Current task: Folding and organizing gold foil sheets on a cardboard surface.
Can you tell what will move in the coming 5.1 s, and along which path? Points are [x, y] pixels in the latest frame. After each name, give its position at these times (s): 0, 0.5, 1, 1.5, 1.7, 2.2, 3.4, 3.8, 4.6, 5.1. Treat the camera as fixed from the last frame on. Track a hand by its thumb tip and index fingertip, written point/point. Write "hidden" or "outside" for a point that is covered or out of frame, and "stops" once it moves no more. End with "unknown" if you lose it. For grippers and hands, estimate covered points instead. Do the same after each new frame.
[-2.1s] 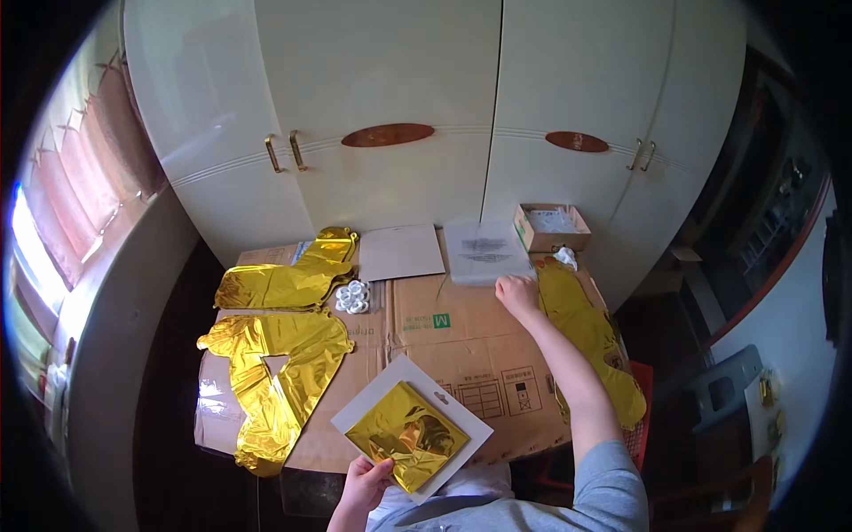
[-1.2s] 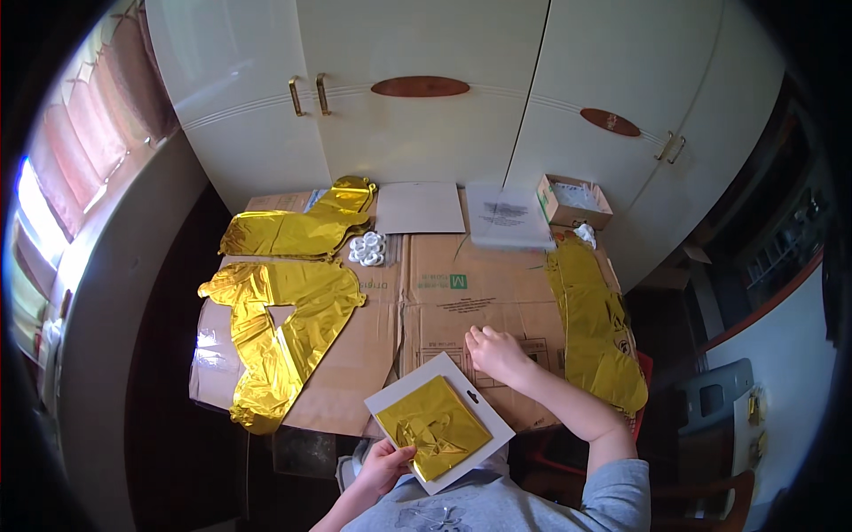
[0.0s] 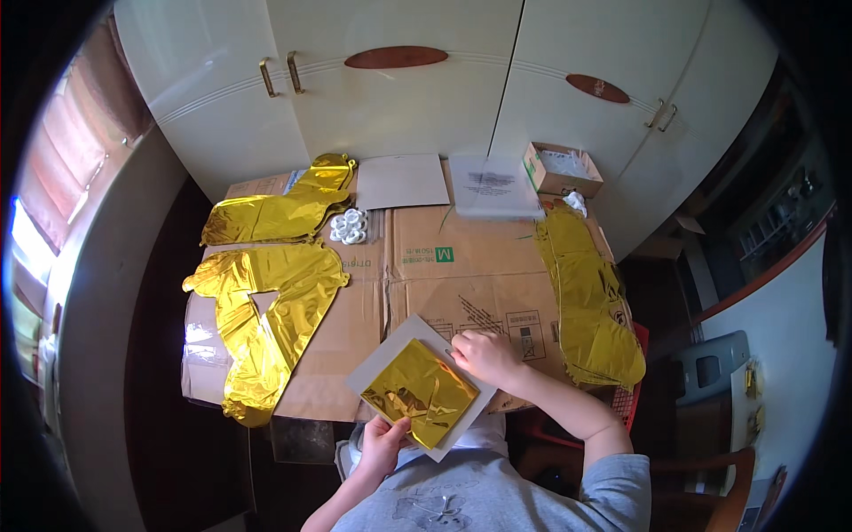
folded gold foil on white backing card: [421, 390] [422, 379] [421, 379] [421, 377] [418, 383] [424, 365] [423, 364] [422, 364] stops
clear plastic bag with printed warning: [478, 319] [466, 323] [453, 331] [437, 348] [423, 363] [425, 362] [423, 364] [422, 364] stops
left hand: [405, 419]/[409, 408] [414, 409]/[417, 401] [415, 412]/[418, 402] [412, 413]/[419, 407] [407, 431]/[418, 432] [416, 412]/[427, 414] [409, 423]/[418, 430] [422, 441]/[424, 422] [392, 427]/[384, 403] [417, 425]/[404, 405]
right hand: [454, 353]/[461, 349] [446, 360]/[449, 357] [441, 369]/[443, 368] [426, 391]/[427, 388] [420, 405]/[423, 402] [420, 415]/[418, 409] [423, 413]/[418, 394] [439, 414]/[435, 395] [444, 409]/[440, 394] [438, 407]/[433, 388]

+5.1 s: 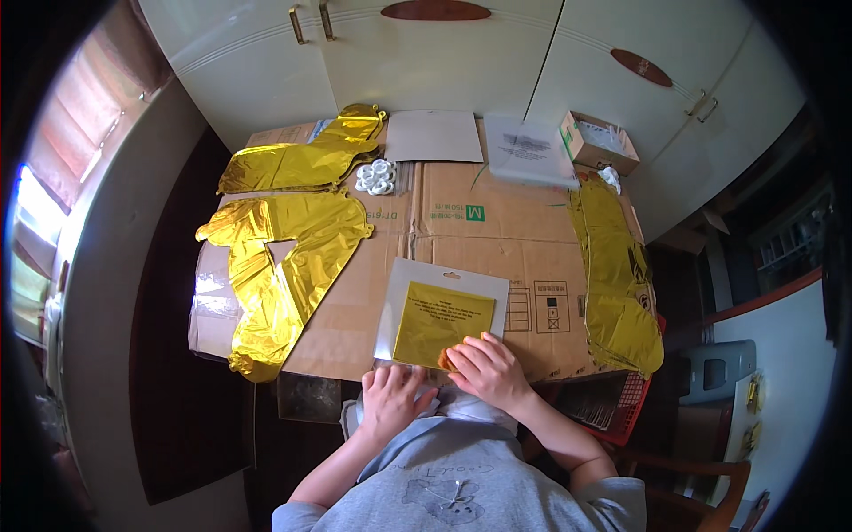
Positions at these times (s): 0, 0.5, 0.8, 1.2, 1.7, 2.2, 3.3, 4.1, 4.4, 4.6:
folded gold foil on white backing card: [443, 319] [453, 301] [458, 291] [461, 285] [457, 291] [455, 298] [477, 293] stops
clear plastic bag with printed warning: [443, 319] [453, 301] [458, 289] [461, 284] [457, 289] [455, 296] [477, 293] stops
left hand: [431, 391]/[420, 368] [385, 284]/[385, 280] [376, 193]/[374, 190] [387, 261]/[386, 255] [439, 351]/[438, 333] [464, 370]/[448, 338] [408, 358]/[421, 326] [404, 363]/[420, 325] stops
right hand: [454, 373]/[452, 353] [475, 338]/[471, 332] [484, 318]/[483, 318] [485, 312]/[485, 312] [477, 320]/[477, 318] [466, 345]/[464, 335] [453, 369]/[450, 360] [434, 372]/[435, 366] [423, 364]/[425, 357] [429, 375]/[430, 370]

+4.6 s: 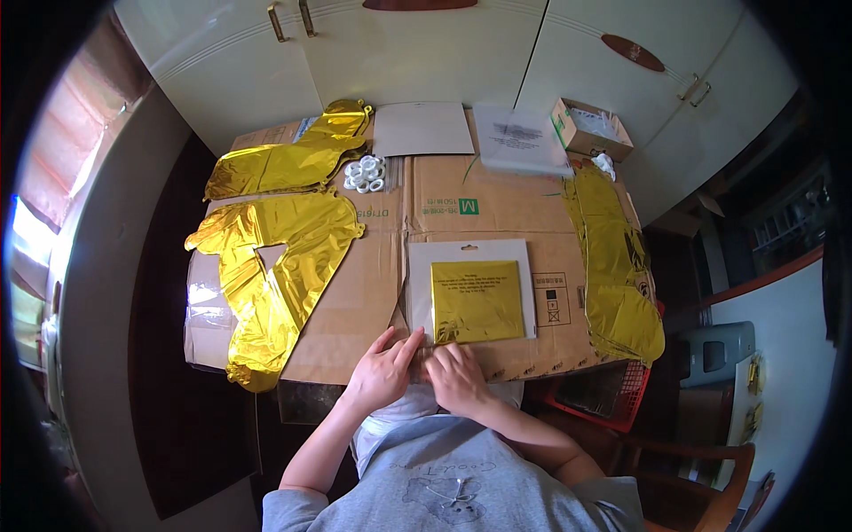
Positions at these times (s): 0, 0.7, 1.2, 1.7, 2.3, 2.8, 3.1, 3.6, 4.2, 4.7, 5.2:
folded gold foil on white backing card: [473, 294] [472, 322] [470, 324] [467, 321] [469, 322] [471, 322] [471, 321] [471, 317] [471, 317] [474, 325] [472, 330]
clear plastic bag with printed warning: [473, 294] [472, 322] [470, 324] [467, 321] [469, 322] [471, 322] [471, 321] [471, 317] [471, 317] [474, 325] [472, 330]
clear plastic straw: hidden hidden hidden hidden hidden [410, 382] [414, 360] [416, 336] [419, 327] [425, 342] [423, 347]
left hand: [403, 366]/[418, 329] [419, 393]/[423, 368] [411, 373]/[408, 347] [383, 178]/[378, 178] [392, 330]/[384, 330] [398, 403]/[390, 407] [411, 382]/[400, 388] [408, 375]/[404, 367] [414, 366]/[407, 356] [412, 390]/[411, 377] [412, 383]/[416, 380]
right hand: [430, 375]/[430, 370] [620, 363]/[627, 354] [507, 406]/[518, 372] [498, 398]/[512, 368] [498, 401]/[513, 367] [499, 401]/[515, 366] [499, 399]/[514, 365] [503, 394]/[513, 364] [504, 391]/[513, 362] [526, 375]/[531, 373] [520, 380]/[528, 372]

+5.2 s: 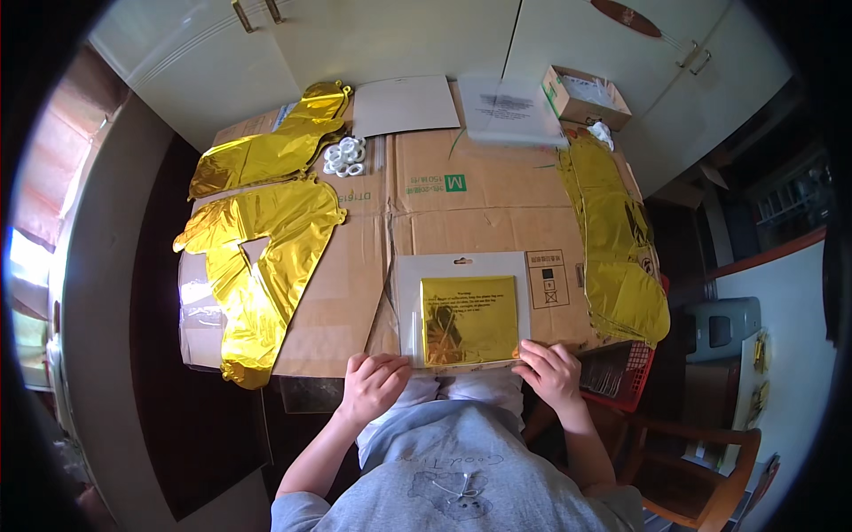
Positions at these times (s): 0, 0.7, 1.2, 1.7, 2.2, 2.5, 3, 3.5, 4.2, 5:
left hand: [404, 372]/[407, 370] [404, 363]/[402, 367] [401, 357]/[398, 365] [437, 381]/[440, 356] [454, 395]/[434, 351] [450, 395]/[421, 349] [409, 354]/[385, 316] [418, 327]/[417, 312] [420, 325]/[416, 310] [422, 322]/[417, 308]
right hand: [518, 365]/[526, 357] [518, 356]/[526, 361] [519, 352]/[527, 360] [507, 363]/[500, 348] [517, 370]/[500, 347] [534, 366]/[521, 343] [534, 352]/[536, 329] [532, 330]/[547, 303] [512, 328]/[512, 318] [499, 337]/[498, 326]

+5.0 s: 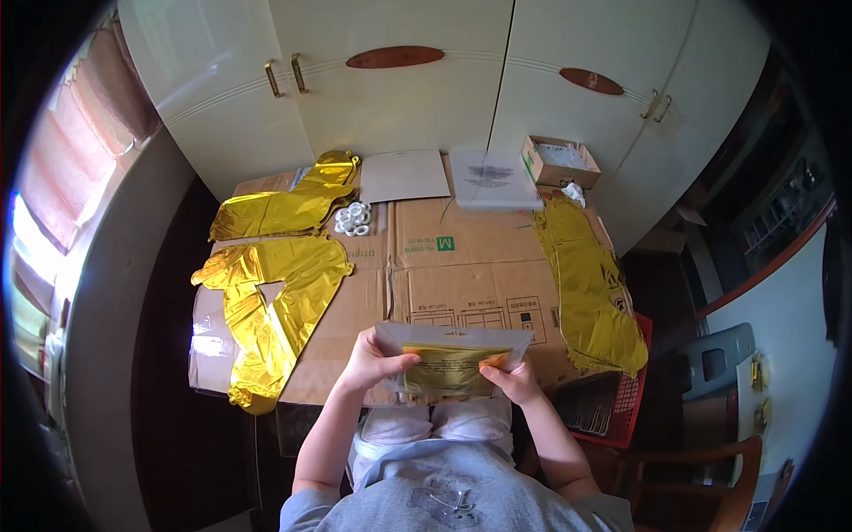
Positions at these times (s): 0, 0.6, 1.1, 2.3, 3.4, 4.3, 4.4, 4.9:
folded gold foil on white backing card: [453, 363] [452, 364] [482, 365] hidden hidden hidden hidden hidden
clear plastic bag with printed warning: [453, 363] [452, 364] [482, 365] hidden hidden hidden hidden hidden
left hand: [417, 354]/[413, 342] [412, 342]/[416, 342] [430, 368]/[435, 365] [478, 452]/[496, 442] [478, 447]/[493, 434] [324, 427]/[327, 429] [301, 432]/[302, 436] [301, 436]/[290, 426]
right hand: [483, 370]/[483, 361] [497, 349]/[494, 344] [543, 346]/[535, 352] [619, 407]/[623, 408] [611, 400]/[606, 412] [368, 393]/[359, 381] [348, 338]/[343, 314] [324, 287]/[329, 268]

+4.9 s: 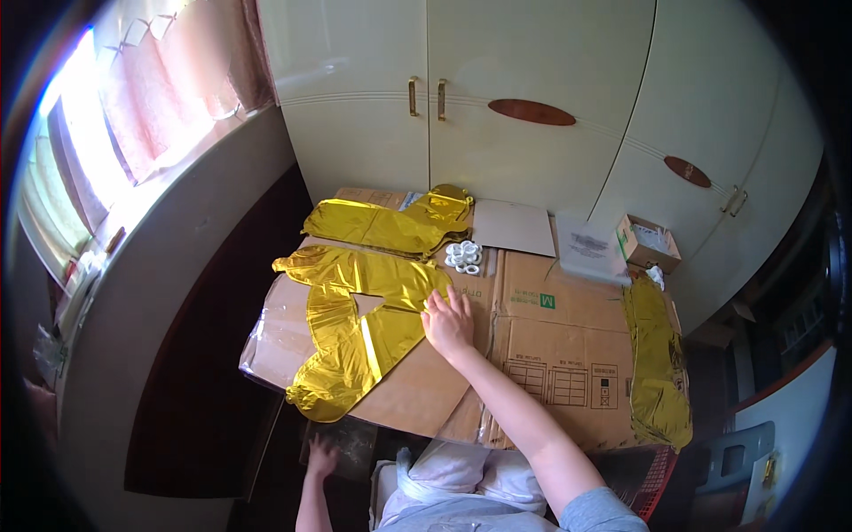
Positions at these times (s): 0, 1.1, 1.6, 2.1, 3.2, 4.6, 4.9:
gold foil letter A balloon: [363, 314] [364, 306] [360, 307] [361, 308] [226, 311] [490, 344] [517, 365]
left hand: [335, 448]/[326, 435] [420, 297]/[412, 292] [428, 316]/[413, 290] [424, 311]/[414, 293] [154, 311]/[164, 296] [508, 417]/[517, 396] [478, 384]/[487, 348]
right hand: [422, 313]/[430, 296] [423, 308]/[421, 306] [436, 289]/[429, 277] [434, 304]/[431, 272] [412, 318]/[422, 283] [553, 335]/[548, 337] [560, 315]/[560, 306]

